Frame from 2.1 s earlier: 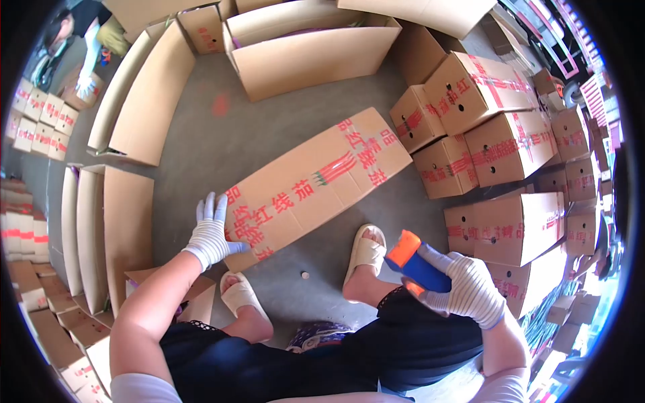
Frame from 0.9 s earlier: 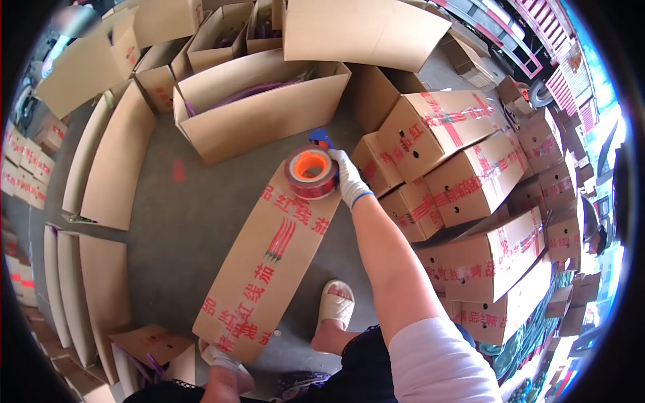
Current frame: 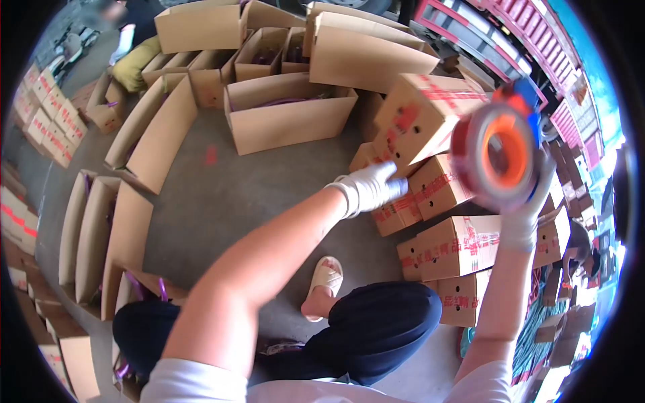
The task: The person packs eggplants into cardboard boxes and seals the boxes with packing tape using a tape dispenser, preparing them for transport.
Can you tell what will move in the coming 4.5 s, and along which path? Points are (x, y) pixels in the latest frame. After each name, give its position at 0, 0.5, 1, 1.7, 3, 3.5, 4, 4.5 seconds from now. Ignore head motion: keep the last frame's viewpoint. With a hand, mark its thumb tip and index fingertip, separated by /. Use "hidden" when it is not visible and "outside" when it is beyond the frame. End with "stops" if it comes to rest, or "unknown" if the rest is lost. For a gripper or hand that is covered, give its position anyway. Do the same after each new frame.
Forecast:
blue and orange tape dispenser: (501, 146) (363, 252) (348, 249) (327, 246) (306, 249) (306, 246) (299, 242) (291, 251)
open cardboard box of eggplants: (141, 302) (150, 327) (156, 306) (193, 245) (192, 253) stops
bunch of purple eggplants: hidden hidden hidden (206, 221) (178, 204) (204, 240) (193, 252) (199, 250)
slender purple eggplant: hidden hidden (192, 219) (192, 219) (192, 219) (192, 219) (192, 219) (233, 220)
left hand: (402, 191)/(394, 173) (139, 267)/(121, 264) (172, 261)/(172, 259) (212, 234)/(209, 216) (167, 230)/(154, 190) (228, 239)/(224, 228) (233, 224)/(230, 217) (249, 222)/(244, 219)
right hand: (541, 153)/(519, 134) (403, 244)/(380, 235) (386, 245)/(365, 236) (354, 237)/(343, 226) (323, 250)/(331, 209) (318, 248)/(333, 204) (309, 244)/(325, 202) (299, 257)/(317, 202)

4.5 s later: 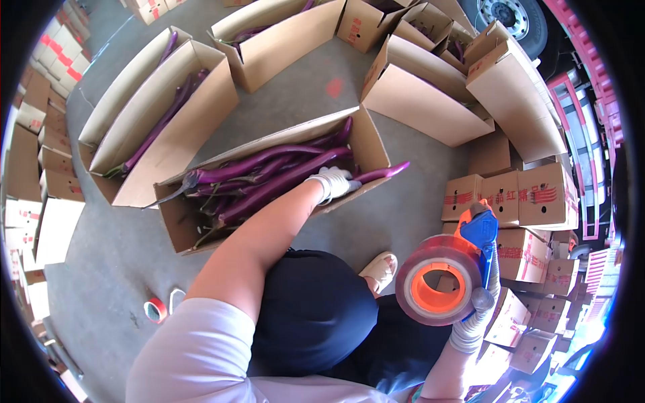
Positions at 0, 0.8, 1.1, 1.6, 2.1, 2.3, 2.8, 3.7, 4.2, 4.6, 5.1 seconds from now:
blue and orange tape dispenser: (448, 270) (460, 276) (453, 271) (445, 270) (444, 268) (440, 264) (437, 264) (425, 260) (424, 261) (420, 260) (427, 261)
long curved purple eggplant: (260, 158) (260, 158) (274, 157) (287, 141) (277, 150) (273, 157) stops
slender purple eggplant: (358, 179) (305, 207) (305, 207) hidden hidden hidden hidden hidden hidden hidden hidden
left hand: (361, 187)/(349, 177) (292, 182)/(283, 167) (223, 178)/(219, 168) (247, 183)/(244, 163) (218, 185)/(200, 176) (205, 187)/(197, 187) (206, 201)/(205, 188) (205, 196)/(200, 184) (224, 184)/(214, 183) (200, 242)/(193, 229) (208, 222)/(207, 218)
right hand: (478, 292)/(487, 235) (490, 307)/(499, 247) (486, 301)/(494, 242) (477, 301)/(485, 237) (475, 291)/(482, 239) (471, 288)/(478, 235) (470, 282)/(477, 236) (453, 286)/(467, 224) (451, 287)/(468, 224) (448, 290)/(461, 219) (451, 283)/(470, 226)

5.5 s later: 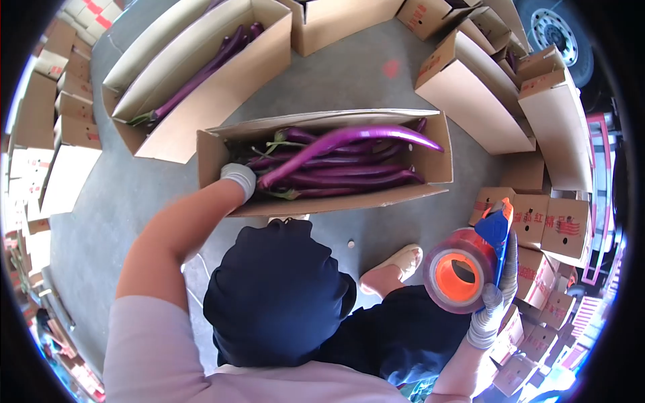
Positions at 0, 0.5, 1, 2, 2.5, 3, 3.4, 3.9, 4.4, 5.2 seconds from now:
blue and orange tape dispenser: (468, 260) (463, 248) (460, 256) (480, 267) (481, 263) (484, 278) (481, 277) (479, 272) (478, 270) (472, 261)
long curved purple eggplant: (341, 136) (346, 117) (382, 122) (364, 194) (348, 193) stops
hooked purple eggplant: hidden hidden hidden (358, 162) (363, 161) (367, 162) (358, 132) (350, 148) (363, 141) (319, 148)
left hand: (246, 185)/(243, 184) (284, 168)/(281, 149) (280, 166)/(282, 136) (291, 193)/(303, 180) (349, 171)/(346, 159) (328, 175)/(320, 161) (284, 150)/(286, 127) (289, 168)/(304, 137) (352, 155)/(368, 130) (207, 168)/(196, 145)
right hand: (490, 289)/(510, 232) (476, 268)/(502, 220) (470, 282)/(498, 230) (492, 297)/(516, 248) (493, 295)/(517, 247) (489, 317)/(519, 262) (488, 314)/(518, 258) (487, 308)/(515, 251) (485, 305)/(514, 249) (481, 285)/(507, 239)

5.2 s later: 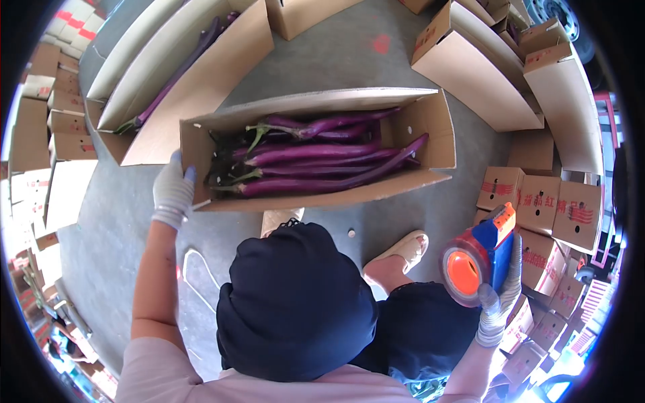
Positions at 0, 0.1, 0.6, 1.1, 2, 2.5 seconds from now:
blue and orange tape dispenser: (477, 258) (479, 250) (477, 171) (461, 140) (395, 138) (386, 131)
open cardboard box of eggplants: (317, 151) (319, 137) (319, 139) (319, 139) (316, 130) (299, 130)
left hand: (191, 168)/(178, 146) (188, 146)/(179, 125) (382, 171)/(392, 162) (387, 167)/(390, 142) (244, 100)/(237, 92) (214, 133)/(198, 129)
right hand: (485, 289)/(517, 232) (487, 278)/(518, 224) (477, 189)/(504, 150) (469, 171)/(484, 127) (402, 164)/(392, 125) (397, 155)/(389, 113)

